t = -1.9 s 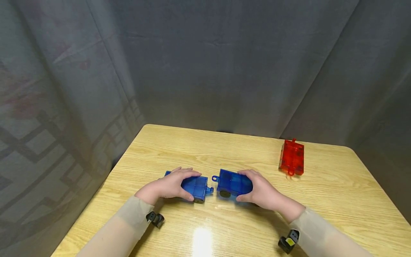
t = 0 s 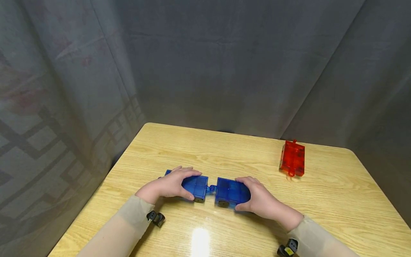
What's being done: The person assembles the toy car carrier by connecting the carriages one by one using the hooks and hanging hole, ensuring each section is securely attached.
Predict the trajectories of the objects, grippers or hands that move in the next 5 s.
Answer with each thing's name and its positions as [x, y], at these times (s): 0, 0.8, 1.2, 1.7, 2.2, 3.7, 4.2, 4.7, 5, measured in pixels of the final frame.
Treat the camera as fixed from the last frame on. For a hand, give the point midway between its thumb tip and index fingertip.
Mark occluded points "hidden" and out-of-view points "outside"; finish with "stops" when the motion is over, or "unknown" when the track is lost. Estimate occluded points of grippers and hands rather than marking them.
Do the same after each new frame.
right hand: [237, 195] [237, 196] [237, 197] [237, 197] [238, 198] [260, 200] [261, 200] [260, 200] [265, 194]

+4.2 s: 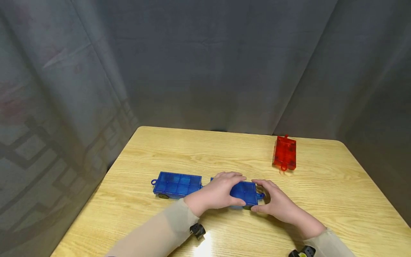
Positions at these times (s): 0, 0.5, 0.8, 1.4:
right hand: [254, 196] [254, 196] [259, 189] [301, 151]

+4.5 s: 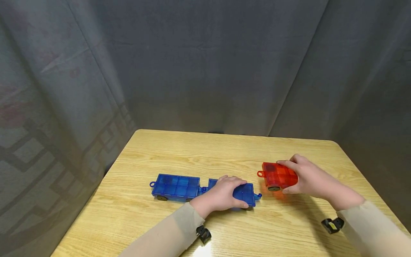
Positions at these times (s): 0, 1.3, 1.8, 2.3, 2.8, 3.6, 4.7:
translucent red toy carriage: [284, 176] [286, 195] [286, 197] stops
right hand: [284, 180] [283, 199] [283, 201] stops

